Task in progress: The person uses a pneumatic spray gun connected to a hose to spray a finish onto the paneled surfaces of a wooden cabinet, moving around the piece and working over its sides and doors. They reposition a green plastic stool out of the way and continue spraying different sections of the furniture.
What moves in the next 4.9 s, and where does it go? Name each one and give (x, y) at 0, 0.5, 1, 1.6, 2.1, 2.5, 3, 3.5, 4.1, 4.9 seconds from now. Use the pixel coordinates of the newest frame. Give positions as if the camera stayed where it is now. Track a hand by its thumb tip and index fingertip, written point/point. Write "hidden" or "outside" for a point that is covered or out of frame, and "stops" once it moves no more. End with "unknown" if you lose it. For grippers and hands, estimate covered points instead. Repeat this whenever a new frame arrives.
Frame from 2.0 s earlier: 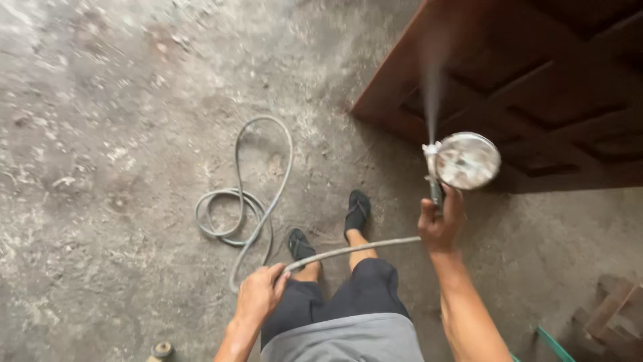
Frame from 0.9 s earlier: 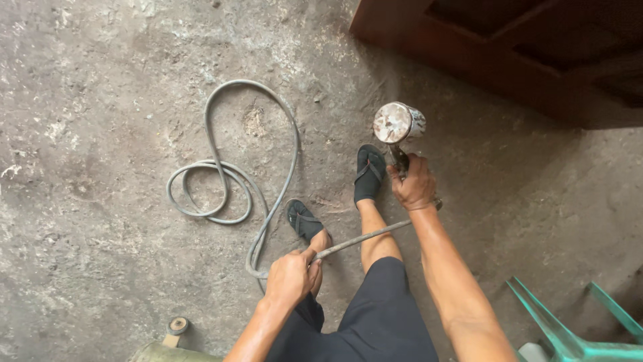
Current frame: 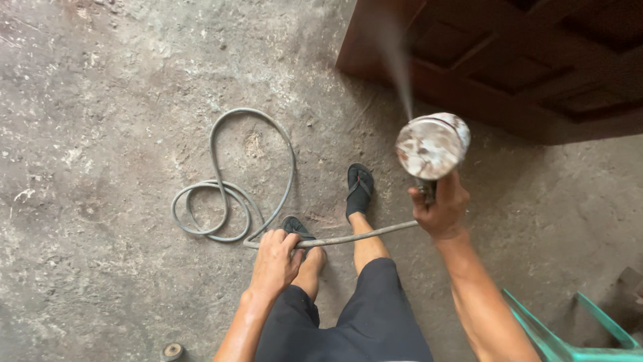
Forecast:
metal spray gun with paint cup: (432, 153) (425, 136) (400, 111) outside outside hidden outside hidden hidden hidden
gray air hose: (306, 243) (308, 227) (327, 220) (309, 253) (347, 269) (431, 322) outside hidden hidden hidden
left hand: (301, 252)/(299, 242) (299, 236)/(295, 228) (321, 229)/(315, 221) (292, 273)/(292, 250) (329, 285)/(314, 255) (378, 332)/(324, 301) (271, 317)/(249, 304) unknown
right hand: (412, 189)/(434, 162) (409, 167)/(428, 149) (401, 148)/(417, 133) (581, 156)/outside (596, 124)/(634, 96) unknown

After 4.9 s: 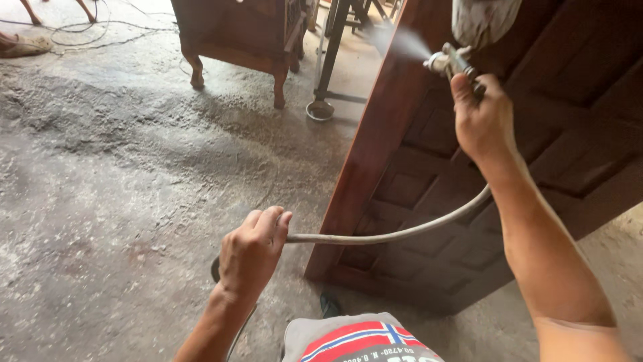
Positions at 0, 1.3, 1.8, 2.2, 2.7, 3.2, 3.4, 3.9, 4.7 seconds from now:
metal spray gun with paint cup: (472, 40) hidden (486, 53) (416, 147) (517, 46) outside hidden hidden (440, 170)
gray air hose: (321, 238) (445, 21) (346, 205) (328, 257) (362, 230) (435, 116) (504, 11) (502, 13) (353, 246)
left hand: (287, 217)/(280, 212) outside (295, 180)/(295, 160) (292, 228)/(285, 225) (322, 201)/(315, 201) (358, 78)/(349, 77) outside (415, 27)/(375, 24) (323, 236)/(306, 241)

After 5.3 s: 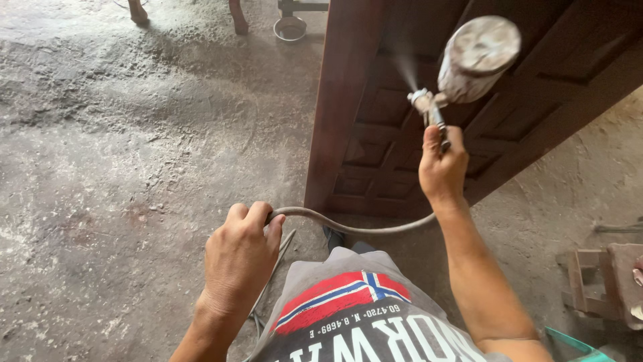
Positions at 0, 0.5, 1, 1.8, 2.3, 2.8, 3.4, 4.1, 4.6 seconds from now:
metal spray gun with paint cup: (464, 75) (496, 109) (469, 140) (518, 163) (573, 149) (613, 116) outside outside outside
gray air hose: (321, 218) (335, 217) (351, 225) (386, 202) (419, 178) (428, 166) (455, 133) (474, 98) (472, 92)
left hand: (282, 218)/(268, 220) (305, 213)/(289, 218) (323, 220)/(309, 222) (353, 199)/(343, 198) (387, 173)/(377, 174) (395, 160)/(385, 160) (409, 130)/(399, 130) (419, 105)/(405, 104) (418, 100)/(401, 104)
right hand: (433, 127)/(428, 139) (454, 147)/(451, 158) (441, 173)/(442, 182) (485, 187)/(483, 193) (527, 171)/(525, 176) (565, 148)/(550, 152) outside/(635, 102) outside outside

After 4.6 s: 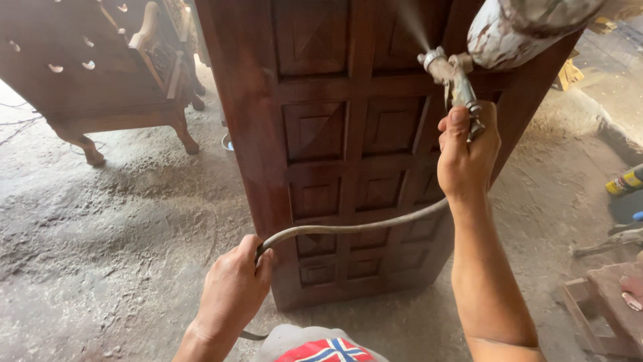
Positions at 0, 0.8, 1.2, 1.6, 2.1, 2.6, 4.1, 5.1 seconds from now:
metal spray gun with paint cup: (497, 45) (510, 16) (533, 229) outside outside outside (371, 357) outside
gray air hose: (321, 229) (308, 231) outside outside outside outside outside outside
left hand: (270, 250)/(258, 255) (240, 252)/(230, 248) outside outside outside outside outside outside
right hand: (457, 106)/(454, 117) (480, 86)/(458, 79) (532, 271)/(501, 247) outside outside outside outside outside

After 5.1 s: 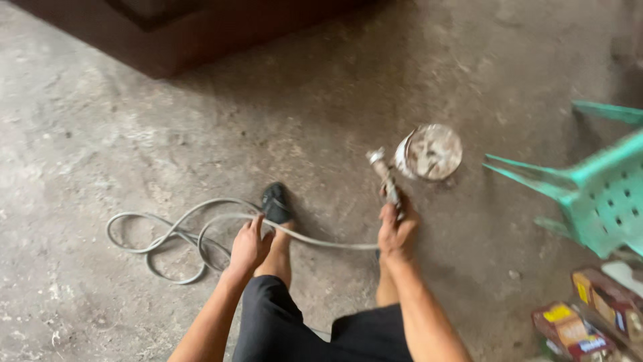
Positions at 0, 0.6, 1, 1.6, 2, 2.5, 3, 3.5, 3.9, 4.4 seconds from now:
metal spray gun with paint cup: (417, 161) (572, 318) (573, 309) (408, 216) (308, 203) hidden outside outside outside hidden
gray air hose: (271, 223) (429, 239) (412, 235) (247, 209) (197, 222) (128, 267) outside outside outside hidden
green plastic stool: (603, 196) (603, 196) (536, 177) (297, 127) (278, 101) stops
left hand: (273, 235)/(262, 213) (585, 219)/(546, 204) (507, 153)/(498, 155) (225, 95)/(200, 88) (312, 325)/(306, 304) (100, 284)/(94, 277) outside outside outside unknown
right hand: (389, 202)/(385, 191) (542, 336)/(511, 305) (547, 334)/(509, 299) (385, 264)/(372, 241) (297, 304)/(289, 235) unknown

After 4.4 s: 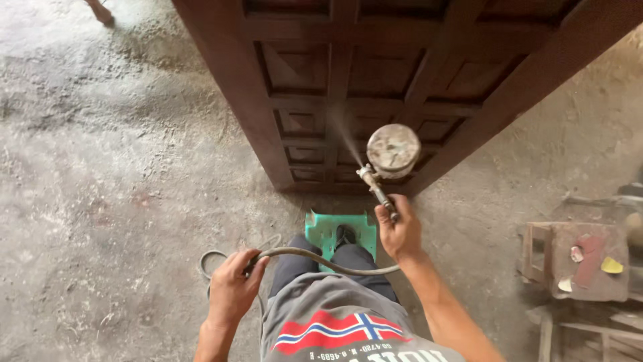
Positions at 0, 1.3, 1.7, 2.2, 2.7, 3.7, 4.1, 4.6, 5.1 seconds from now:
metal spray gun with paint cup: (389, 159) (578, 71) outside outside (235, 57) hidden hidden hidden hidden
gray air hose: (296, 251) (301, 240) (302, 233) (283, 234) (126, 243) (303, 133) (302, 128) (299, 99) (301, 74)
left hand: (266, 260)/(258, 252) (270, 242)/(257, 232) (277, 236)/(260, 219) (244, 211)/(229, 205) (280, 192)/(282, 154) (194, 179)/(173, 145) (199, 172)/(181, 138) (176, 164)/(146, 130) (187, 138)/(167, 105)
right hand: (379, 208)/(386, 202) (489, 155)/(492, 153) (513, 5)/(482, 30) outside (311, 175)/(304, 146) unknown

